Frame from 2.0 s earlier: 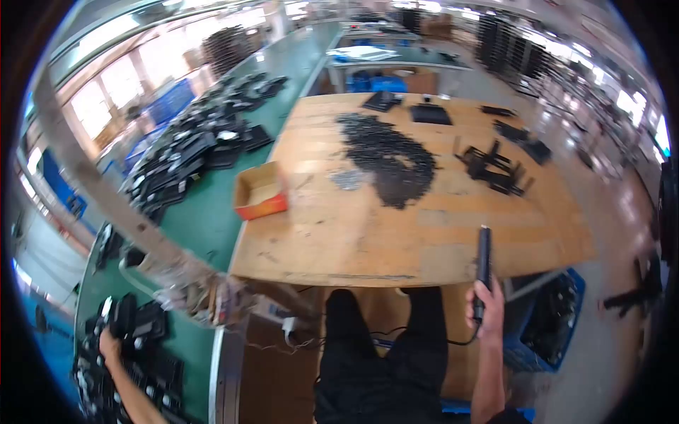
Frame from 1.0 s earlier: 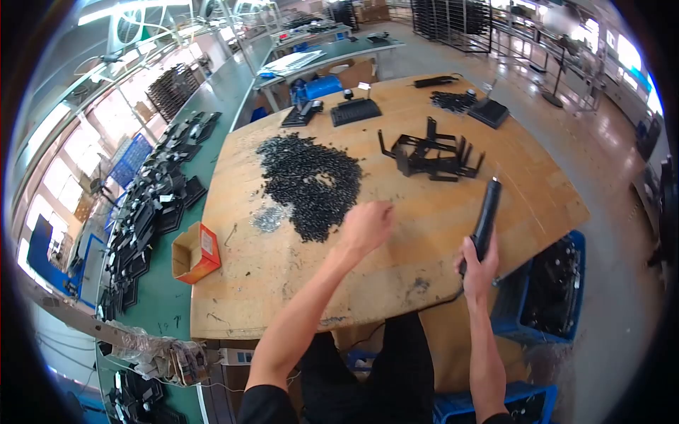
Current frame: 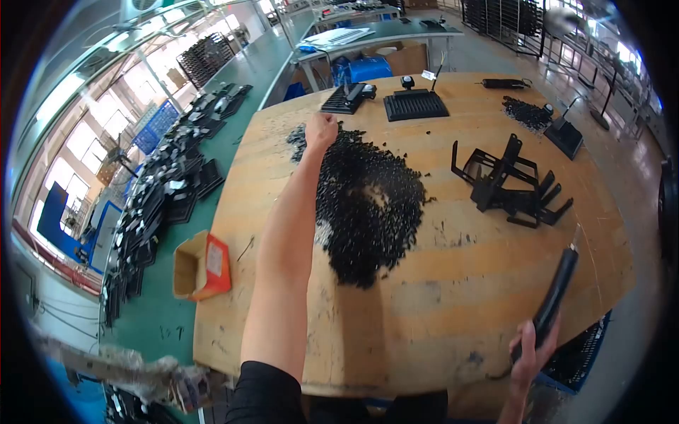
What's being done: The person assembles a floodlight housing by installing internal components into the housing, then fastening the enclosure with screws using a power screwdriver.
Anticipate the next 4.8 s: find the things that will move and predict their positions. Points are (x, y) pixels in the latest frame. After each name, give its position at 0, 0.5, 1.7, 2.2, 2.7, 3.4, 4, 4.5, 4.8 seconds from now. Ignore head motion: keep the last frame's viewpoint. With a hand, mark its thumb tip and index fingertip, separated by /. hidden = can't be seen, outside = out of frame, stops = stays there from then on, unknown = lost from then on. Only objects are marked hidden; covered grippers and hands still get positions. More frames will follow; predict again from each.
black power screwdriver: (550, 300) (554, 299) (582, 293) (582, 291) (581, 293) (532, 343) (482, 408) outside outside
black floodlight housing with sensor: (345, 100) (355, 86) (453, 334) (453, 334) (453, 334) (444, 334) stops
black U-shaped metal bracket: hidden hidden hidden (495, 175) (472, 227) (406, 330) (407, 340) stops
left hand: (333, 118)/(334, 121) (344, 77)/(341, 79) (526, 196)/(524, 190) (506, 165)/(507, 161) (516, 121)/(522, 111) (418, 347)/(404, 336) (378, 292)/(382, 287) (372, 308)/(380, 297) (342, 359)/(348, 361)
right hand: (532, 324)/(554, 299) (536, 317)/(544, 303) (565, 315)/(583, 290) (562, 313)/(583, 288) (564, 312)/(582, 287) (500, 367)/(527, 336) outside/(490, 399) outside outside

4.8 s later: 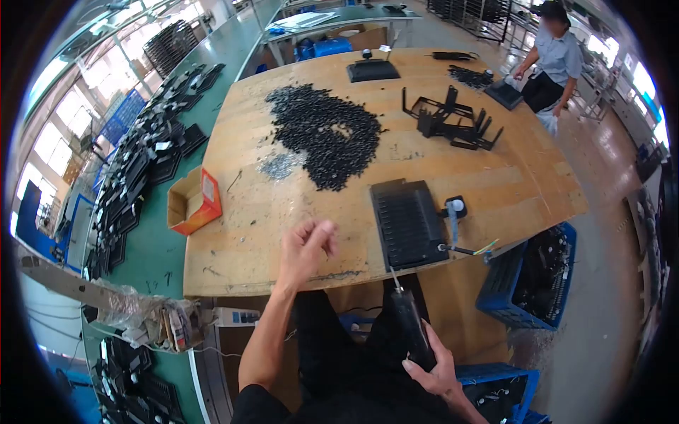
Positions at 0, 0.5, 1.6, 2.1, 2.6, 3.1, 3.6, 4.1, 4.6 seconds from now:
black power screwdriver: (412, 331) (380, 330) (399, 310) (410, 314) (427, 332) (440, 325) (428, 323) stops
black U-shaped metal bracket: (379, 227) (379, 227) (379, 227) (379, 227) (379, 227) (382, 228) (374, 208) stops
small black screw: hidden (333, 272) (371, 248) (386, 256) (407, 271) (426, 265) (408, 263) (405, 259) (408, 253)
left hand: (329, 224)/(333, 231) (325, 257)/(331, 273) (279, 180)/(281, 178) (271, 185)/(274, 179) (292, 177)/(292, 175) (403, 178)/(400, 177) (405, 220)/(408, 214) (401, 248)/(405, 245) (399, 252)/(405, 248)
right hand: (406, 364)/(424, 322) (381, 369)/(390, 319) (394, 344)/(406, 305) (405, 348)/(417, 308) (420, 363)/(435, 326) (433, 354)/(447, 320) (423, 356)/(434, 317) stops

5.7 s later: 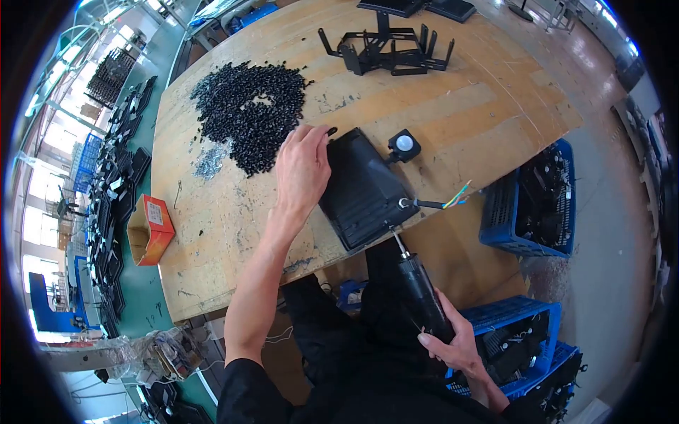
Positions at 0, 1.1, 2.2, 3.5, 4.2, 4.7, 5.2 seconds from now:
black power screwdriver: (425, 300) (432, 293) (410, 265) (388, 283) (394, 273) (334, 315) (339, 330)
black floodlight housing with sensor: (362, 190) (361, 191) (307, 184) (303, 189) stops
black U-shaped metal bracket: (319, 199) (314, 189) (334, 162) (335, 170) stops
small black screw: hidden hidden hidden hidden hidden (256, 251) (263, 271)
left hand: (324, 136)/(324, 128) (369, 174)/(374, 150) (298, 202)/(287, 193) (239, 183)/(239, 176) (233, 191)/(234, 178) (244, 254)/(258, 252) (252, 262)/(263, 269)
right hand: (420, 339)/(433, 292) (454, 318)/(424, 296) (402, 300)/(409, 254) (382, 325)/(392, 280) (390, 312)/(398, 271) (341, 357)/(349, 299) (352, 372)/(354, 314)

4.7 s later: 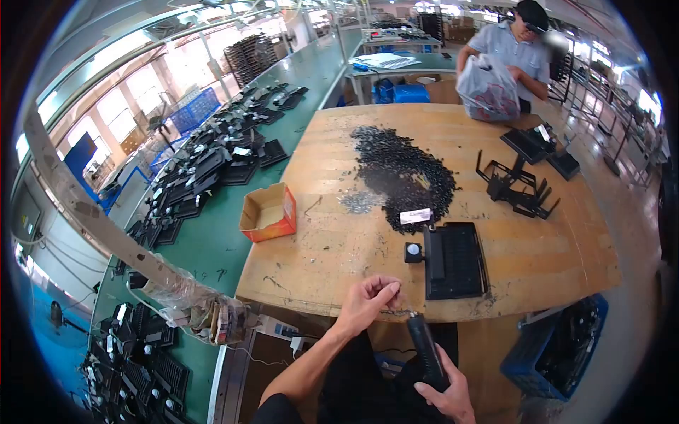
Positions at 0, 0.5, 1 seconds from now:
black power screwdriver: (426, 353) (427, 363) (429, 369)
small black screw: (400, 286) (402, 302) (410, 313)
left hand: (392, 284)/(398, 287) (399, 292)/(402, 300) (409, 301)/(410, 307)
right hand: (419, 383)/(438, 347) (421, 397)/(441, 356) (425, 401)/(430, 365)

